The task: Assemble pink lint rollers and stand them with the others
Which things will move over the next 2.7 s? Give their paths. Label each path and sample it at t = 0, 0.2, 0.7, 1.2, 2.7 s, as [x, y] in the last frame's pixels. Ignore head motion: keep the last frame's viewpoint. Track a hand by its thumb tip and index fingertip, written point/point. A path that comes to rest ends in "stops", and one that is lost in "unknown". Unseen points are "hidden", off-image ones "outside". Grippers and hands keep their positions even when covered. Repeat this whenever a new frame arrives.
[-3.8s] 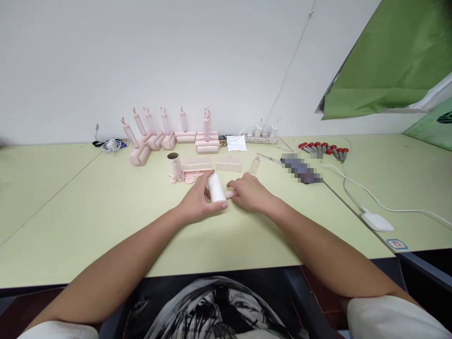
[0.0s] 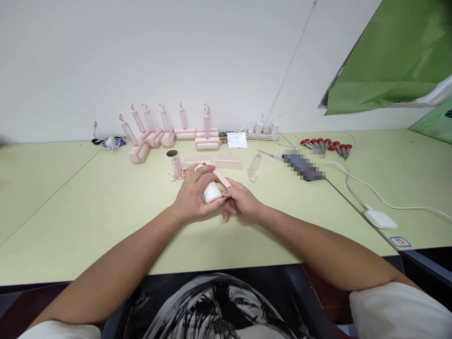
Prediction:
left hand: [222, 199]/[221, 181] [226, 202]/[221, 184] [227, 208]/[221, 186] [227, 212]/[219, 185] [230, 206]/[216, 171]

